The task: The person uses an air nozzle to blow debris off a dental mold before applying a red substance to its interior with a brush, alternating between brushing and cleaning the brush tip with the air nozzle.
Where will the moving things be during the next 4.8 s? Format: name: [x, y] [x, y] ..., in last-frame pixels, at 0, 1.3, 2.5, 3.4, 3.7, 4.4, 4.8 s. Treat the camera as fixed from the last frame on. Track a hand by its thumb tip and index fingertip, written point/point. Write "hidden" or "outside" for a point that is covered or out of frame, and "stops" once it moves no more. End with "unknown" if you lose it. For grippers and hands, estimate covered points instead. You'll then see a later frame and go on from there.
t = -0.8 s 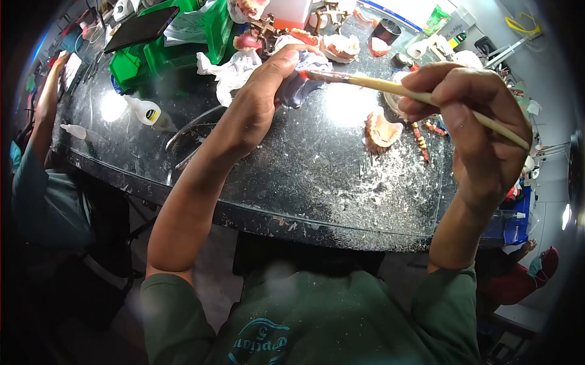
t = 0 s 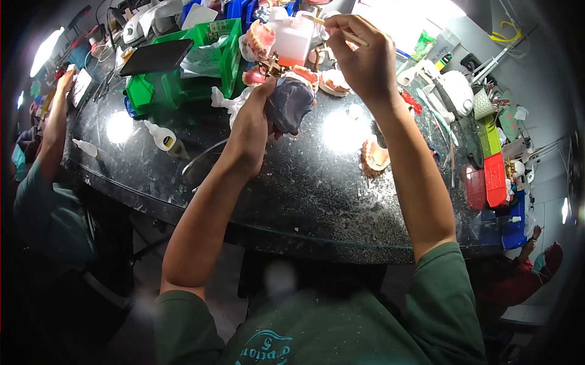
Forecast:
wooden-handled paintbrush: [336, 29] [333, 49] [357, 152] [364, 167] [365, 169] [372, 166] [390, 144]
left hand: [266, 78]/[296, 89] [261, 77]/[292, 83] [272, 85]/[290, 82] [269, 80]/[295, 87] [267, 79]/[295, 85] [272, 78]/[297, 85] [273, 76]/[307, 84]
right hand: [335, 33]/[333, 27] [335, 59]/[330, 52] [379, 162]/[368, 152] [382, 183]/[372, 179] [386, 186]/[375, 183] [388, 174]/[377, 167] [411, 161]/[402, 151]

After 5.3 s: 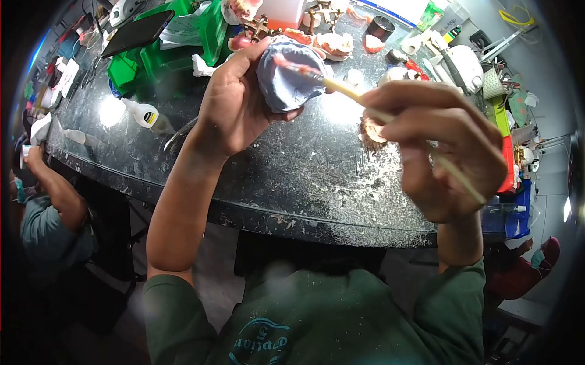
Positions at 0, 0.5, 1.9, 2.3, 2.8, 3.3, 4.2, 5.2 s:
blue-gray dental mold: [291, 75] [291, 75] [289, 69] [289, 67] [288, 68] [291, 62] [285, 65] [242, 41]
wooden-handled paintbrush: [379, 112] [394, 120] [393, 119] [390, 129] [417, 105] [422, 90] outside [365, 69]
left hand: [252, 38]/[302, 48] [254, 37]/[301, 48] [255, 40]/[297, 46] [247, 41]/[290, 40] [246, 40]/[287, 40] [249, 45]/[283, 38] [256, 45]/[288, 47] [195, 29]/[234, 19]
right hand: [415, 138]/[402, 132] [424, 142]/[404, 138] [413, 130]/[396, 120] [413, 131]/[395, 121] [454, 115]/[437, 98] [460, 107]/[439, 85] outside [355, 74]/[353, 67]

